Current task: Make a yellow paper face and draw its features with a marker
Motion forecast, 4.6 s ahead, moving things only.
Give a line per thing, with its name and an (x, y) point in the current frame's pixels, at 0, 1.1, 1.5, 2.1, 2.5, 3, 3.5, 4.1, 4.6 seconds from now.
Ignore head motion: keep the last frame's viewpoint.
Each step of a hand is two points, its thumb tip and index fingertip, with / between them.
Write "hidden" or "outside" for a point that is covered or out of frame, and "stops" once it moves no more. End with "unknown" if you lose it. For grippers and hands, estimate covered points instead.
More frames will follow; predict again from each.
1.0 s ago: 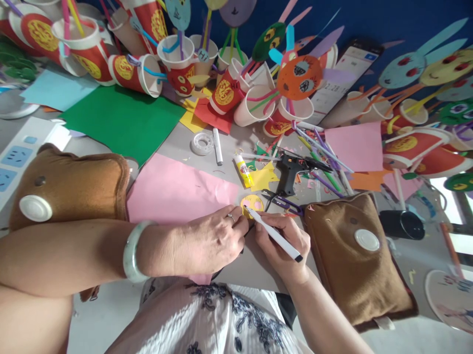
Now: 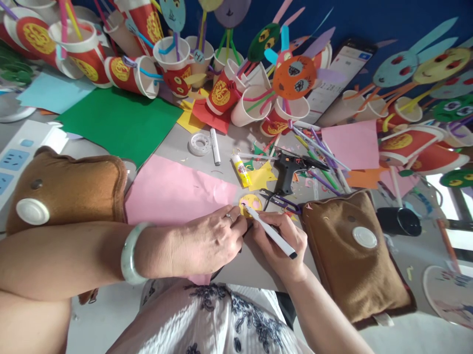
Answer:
white marker with black end: (270, 230) (286, 234) (282, 233) (285, 234) (287, 234) (275, 234) stops
left hand: (224, 247)/(234, 235) (221, 253)/(229, 239) (221, 252)/(232, 237) (219, 255)/(231, 239) (221, 253)/(229, 239) (221, 253)/(239, 234) (222, 252)/(239, 231) (221, 252)/(242, 229) (221, 251)/(241, 228)
right hand: (256, 221)/(260, 222) (272, 221)/(275, 224) (267, 221)/(271, 223) (269, 220)/(272, 224) (272, 220)/(276, 227) (261, 222)/(264, 226) stops

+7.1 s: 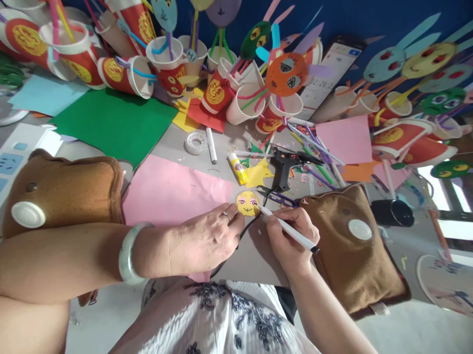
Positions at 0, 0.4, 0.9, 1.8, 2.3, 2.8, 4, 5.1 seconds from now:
white marker with black end: (288, 228) (286, 228) (286, 228) (299, 227) (276, 227) stops
right hand: (273, 215)/(276, 221) (270, 214)/(273, 221) (270, 214)/(274, 221) (280, 214)/(288, 213) (260, 218)/(264, 218) stops

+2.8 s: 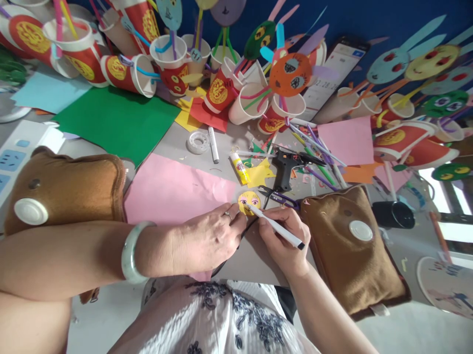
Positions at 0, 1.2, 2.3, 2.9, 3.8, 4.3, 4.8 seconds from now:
white marker with black end: (276, 226) (276, 227) (275, 228) (284, 234) (283, 237) (275, 229) (277, 228)
right hand: (261, 217)/(265, 219) (260, 218)/(265, 219) (260, 218)/(264, 220) (268, 222)/(273, 226) (266, 225)/(272, 229) (262, 220)/(266, 223) (261, 219)/(266, 220)

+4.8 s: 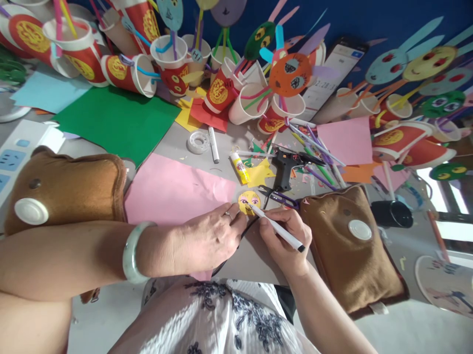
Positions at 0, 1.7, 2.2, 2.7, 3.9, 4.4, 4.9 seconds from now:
white marker with black end: (277, 227) (275, 226) (284, 232) (277, 226) (275, 227) (293, 228) (289, 226)
right hand: (261, 218)/(267, 220) (260, 218)/(266, 221) (268, 220)/(272, 224) (261, 218)/(266, 220) (261, 218)/(266, 221) (277, 216)/(282, 220) (277, 215)/(279, 220)

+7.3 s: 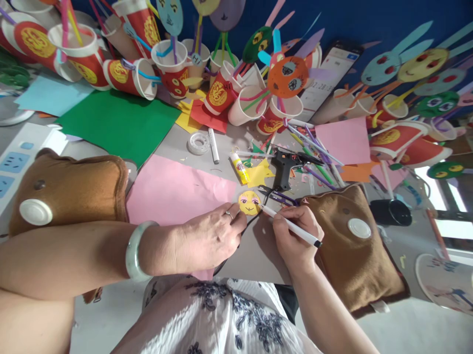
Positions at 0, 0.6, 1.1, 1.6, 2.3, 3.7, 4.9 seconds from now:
white marker with black end: (291, 225) (300, 224) (307, 218) (299, 221) (286, 224) (307, 175) (307, 175)
right hand: (278, 214)/(280, 219) (287, 213)/(292, 216) (306, 209)/(304, 219) (301, 215)/(299, 223) (279, 228)/(278, 229) (286, 223)/(283, 207) (231, 193)/(225, 189)

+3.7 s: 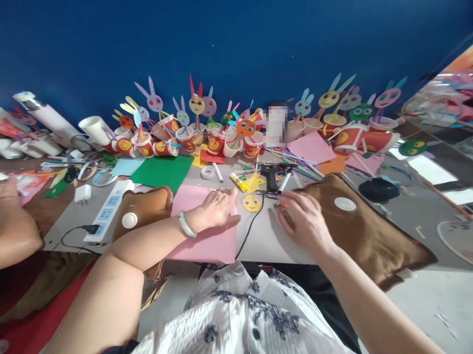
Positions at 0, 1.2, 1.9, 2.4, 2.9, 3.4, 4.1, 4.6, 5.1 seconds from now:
left hand: (243, 215)/(234, 198) (223, 195)/(218, 202) (226, 197)/(221, 204) (248, 232)/(241, 215) (250, 246)/(252, 214) (247, 251)/(254, 216) (248, 234)/(255, 195) (248, 234)/(254, 198) (250, 249)/(260, 211)
right hand: (278, 209)/(273, 199) (236, 199)/(232, 198) (235, 189)/(233, 192) (257, 180)/(259, 183) (267, 191)/(269, 195) (284, 188)/(284, 191) (263, 191)/(256, 190) (265, 185)/(259, 186) (263, 185)/(264, 189)

